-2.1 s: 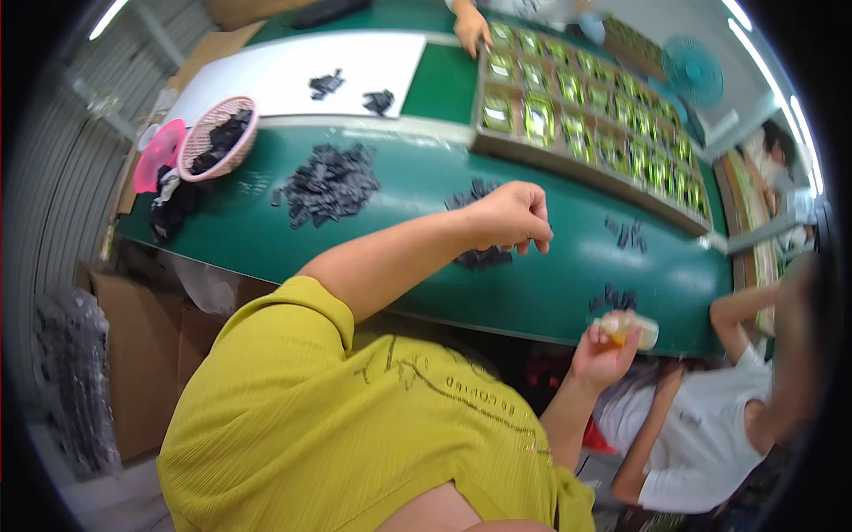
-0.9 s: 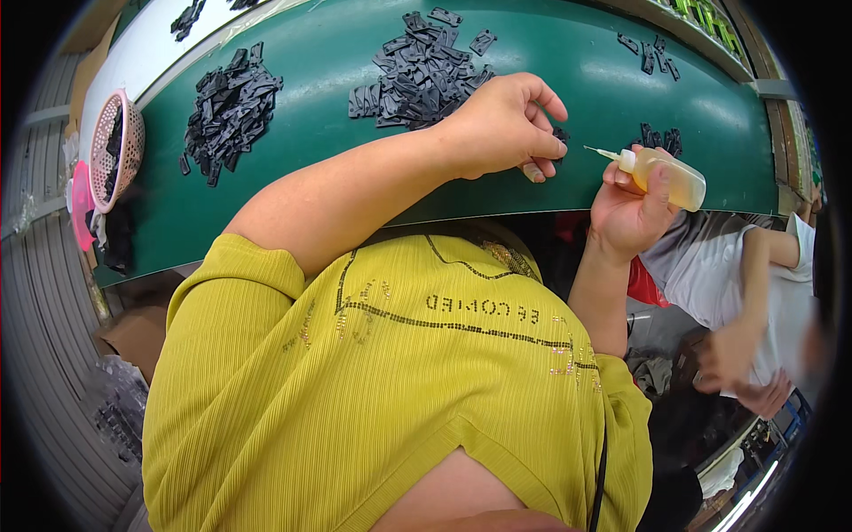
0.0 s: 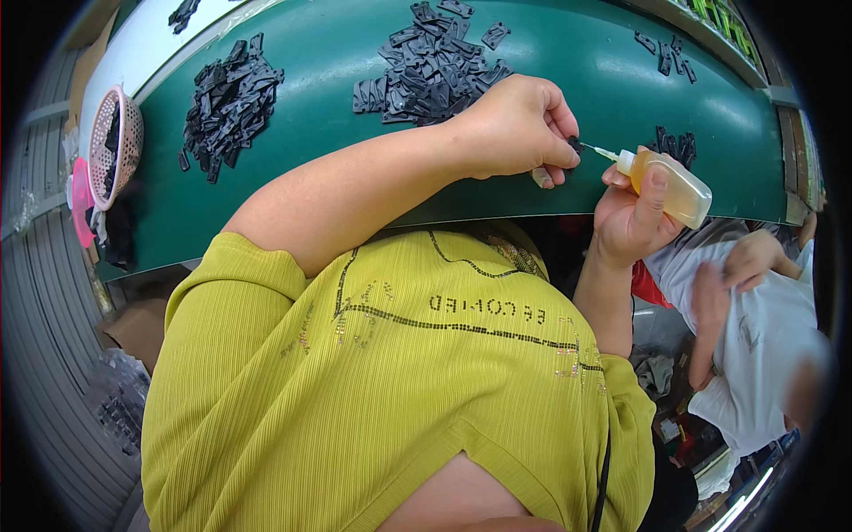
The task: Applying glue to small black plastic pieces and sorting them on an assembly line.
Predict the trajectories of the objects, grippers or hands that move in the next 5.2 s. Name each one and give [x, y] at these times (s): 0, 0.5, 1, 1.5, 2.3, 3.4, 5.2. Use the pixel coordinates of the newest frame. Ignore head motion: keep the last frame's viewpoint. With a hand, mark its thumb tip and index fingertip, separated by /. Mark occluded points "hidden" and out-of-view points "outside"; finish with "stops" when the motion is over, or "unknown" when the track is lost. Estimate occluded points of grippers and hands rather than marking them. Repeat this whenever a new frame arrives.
needle-tip glue bottle: [668, 188] [667, 184] [666, 183] [663, 193] [683, 195] [681, 199] [646, 197]
small black plastic piece: [574, 144] [573, 146] [572, 145] [573, 146] [574, 143] [640, 129] [640, 129]
small black plastic piece: [495, 35] [495, 35] [495, 35] [495, 35] [495, 35] [567, 96] [557, 156]
left hand: [576, 160]/[568, 139] [575, 160]/[567, 141] [573, 159]/[567, 140] [575, 156]/[566, 139] [575, 151]/[569, 137] [556, 102]/[554, 81] [558, 162]/[555, 150]
right hand: [662, 173]/[666, 158] [658, 169]/[660, 155] [658, 168]/[659, 155] [652, 181]/[661, 170] [682, 188]/[681, 172] [685, 198]/[677, 171] [630, 186]/[642, 173]

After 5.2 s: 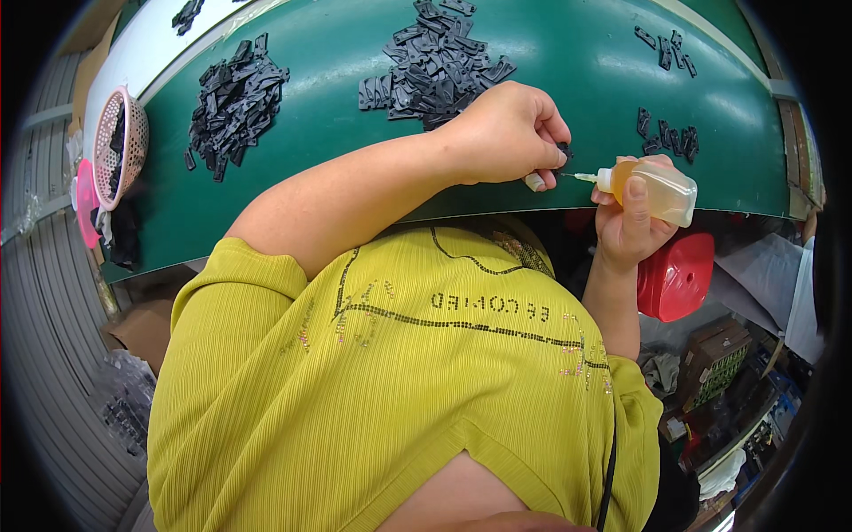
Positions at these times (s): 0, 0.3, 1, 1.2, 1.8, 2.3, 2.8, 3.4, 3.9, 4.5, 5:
needle-tip glue bottle: [651, 190] [649, 191] [711, 222] [715, 229] [693, 212] [694, 212] [686, 180] [674, 188] [661, 180] [665, 180] [650, 185]
small black plastic piece: [562, 152] [563, 152] [577, 137] [627, 122] [634, 119] stops
left hand: [563, 158]/[559, 146] [562, 160]/[558, 146] [574, 141]/[575, 128] [627, 129]/[612, 107] [491, 64]/[481, 57] [501, 66]/[488, 56] [581, 143]/[571, 141] [566, 149]/[572, 140] [565, 149]/[566, 143] stops
right hand: [635, 179]/[646, 167] [629, 181]/[641, 166] [716, 222]/[707, 191] [714, 229]/[712, 206] [693, 209]/[692, 184] [693, 209]/[690, 183] [685, 177]/[682, 153] [665, 176]/[673, 159] [643, 164]/[658, 154] [646, 163]/[661, 155] [631, 177]/[643, 160]

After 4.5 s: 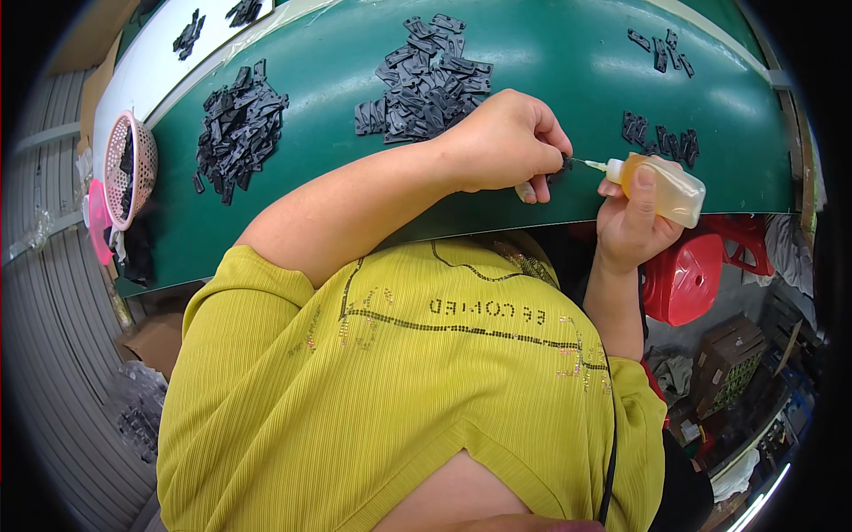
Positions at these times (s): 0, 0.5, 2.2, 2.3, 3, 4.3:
needle-tip glue bottle: [660, 189] [645, 195] [699, 210] [698, 211] [668, 188] [656, 192]
small black plastic piece: [564, 162] [562, 163] [635, 120] stops
left hand: [560, 164]/[560, 156] [561, 159]/[559, 154] [505, 117]/[494, 100] [508, 115]/[496, 99] [563, 166]/[563, 143] [562, 166]/[561, 149]
right hand: [640, 172]/[656, 163] [626, 188]/[638, 169] [701, 211]/[690, 179] [700, 210]/[690, 179] [654, 170]/[669, 160] [639, 181]/[651, 169]

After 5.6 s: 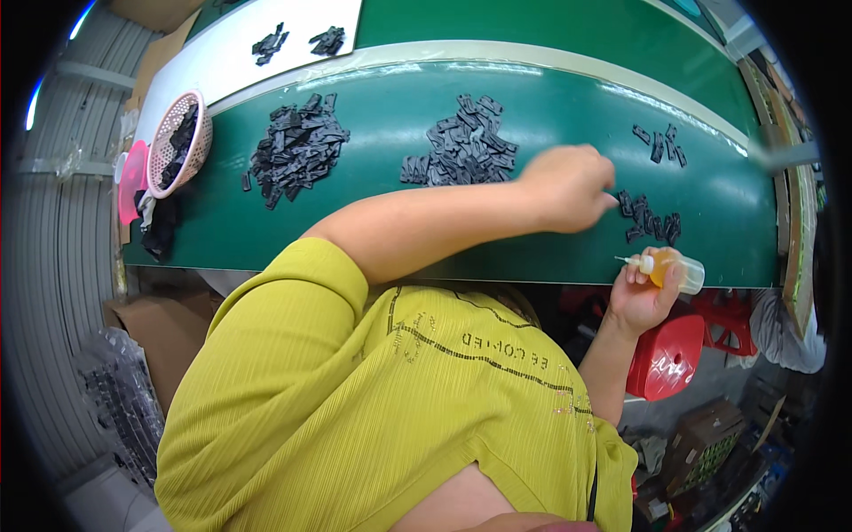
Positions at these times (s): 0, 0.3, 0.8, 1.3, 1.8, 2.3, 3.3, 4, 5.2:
needle-tip glue bottle: [675, 271] [674, 265] [658, 265] [637, 253] [636, 252] [630, 260] [651, 284] [670, 269] [641, 153]
small black plastic piece: hidden [498, 104] [567, 216] [564, 228] [565, 228] [565, 226] [619, 214] hidden hidden
small black plastic piece: hidden hidden [456, 95] [456, 95] [456, 95] [456, 95] [456, 95] [441, 80] hidden
left hand: [602, 197]/[595, 180] [493, 105]/[493, 91] [565, 227]/[570, 214] [561, 236]/[560, 224] [561, 237]/[559, 226] [562, 233]/[561, 222] [615, 218]/[609, 211] [457, 88]/[445, 76] [487, 91]/[471, 80]
right hand: [674, 270]/[670, 252] [672, 264]/[670, 245] [650, 258]/[661, 240] [622, 238]/[628, 233] [619, 236]/[627, 232] [614, 249]/[628, 238] [647, 281]/[651, 267] [668, 270]/[665, 247] [646, 150]/[628, 136]

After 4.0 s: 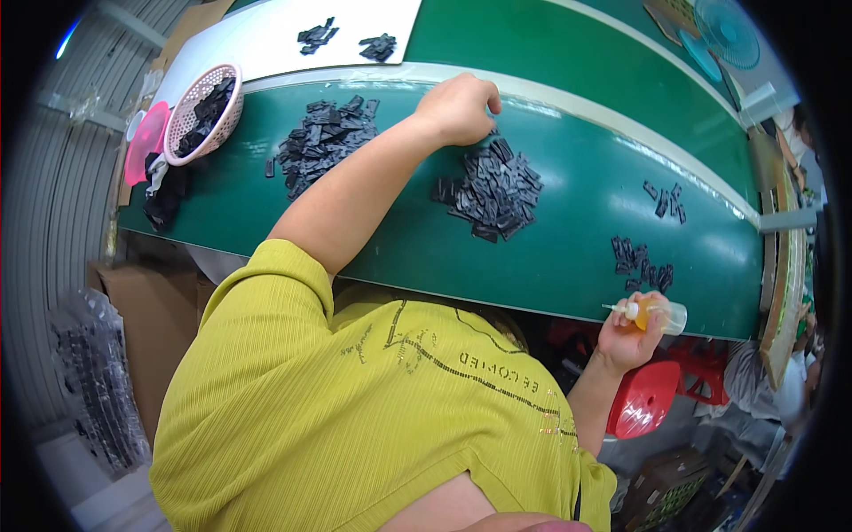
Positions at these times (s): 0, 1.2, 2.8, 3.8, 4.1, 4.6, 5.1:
needle-tip glue bottle: [659, 315] [650, 211] [633, 275] [636, 276] [623, 289] [618, 286] [629, 286]
small black plastic piece: [491, 113] hidden [565, 236] stops
left hand: [497, 122]/[488, 108] [522, 130]/[509, 117] [560, 254]/[563, 245] stops
right hand: [657, 316]/[657, 296] [655, 209]/[640, 195] [619, 263]/[635, 255] [619, 263]/[630, 259] [615, 278]/[625, 270] [605, 274]/[618, 271] [623, 277]/[630, 272]

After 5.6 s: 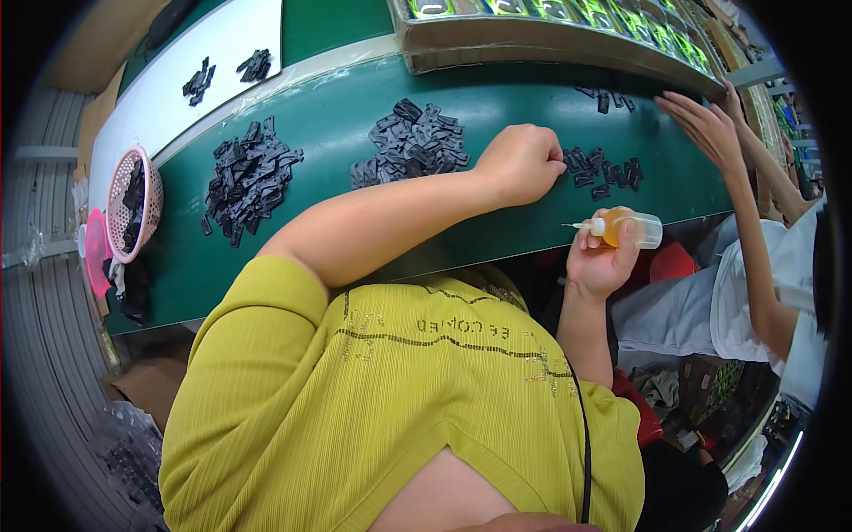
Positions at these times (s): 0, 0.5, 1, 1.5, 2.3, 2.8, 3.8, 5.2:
needle-tip glue bottle: [630, 230] [641, 241] [629, 216] [614, 176] [593, 145] [623, 179] [593, 201] [584, 210]
small black plastic piece: hidden hidden [412, 96] hidden hidden [523, 183] [517, 196] [515, 199]
left hand: [557, 167]/[551, 152] [584, 179]/[582, 161] [418, 107]/[392, 104] [417, 110]/[404, 106] [448, 107]/[429, 108] [542, 201]/[506, 192] [515, 202]/[515, 193] [514, 201]/[513, 193]
right hand: [632, 226]/[621, 209] [642, 242]/[633, 223] [630, 216]/[619, 198] [614, 174]/[603, 158] [596, 142]/[575, 129] [631, 173]/[608, 160] [574, 194]/[584, 180] [564, 207]/[575, 189]

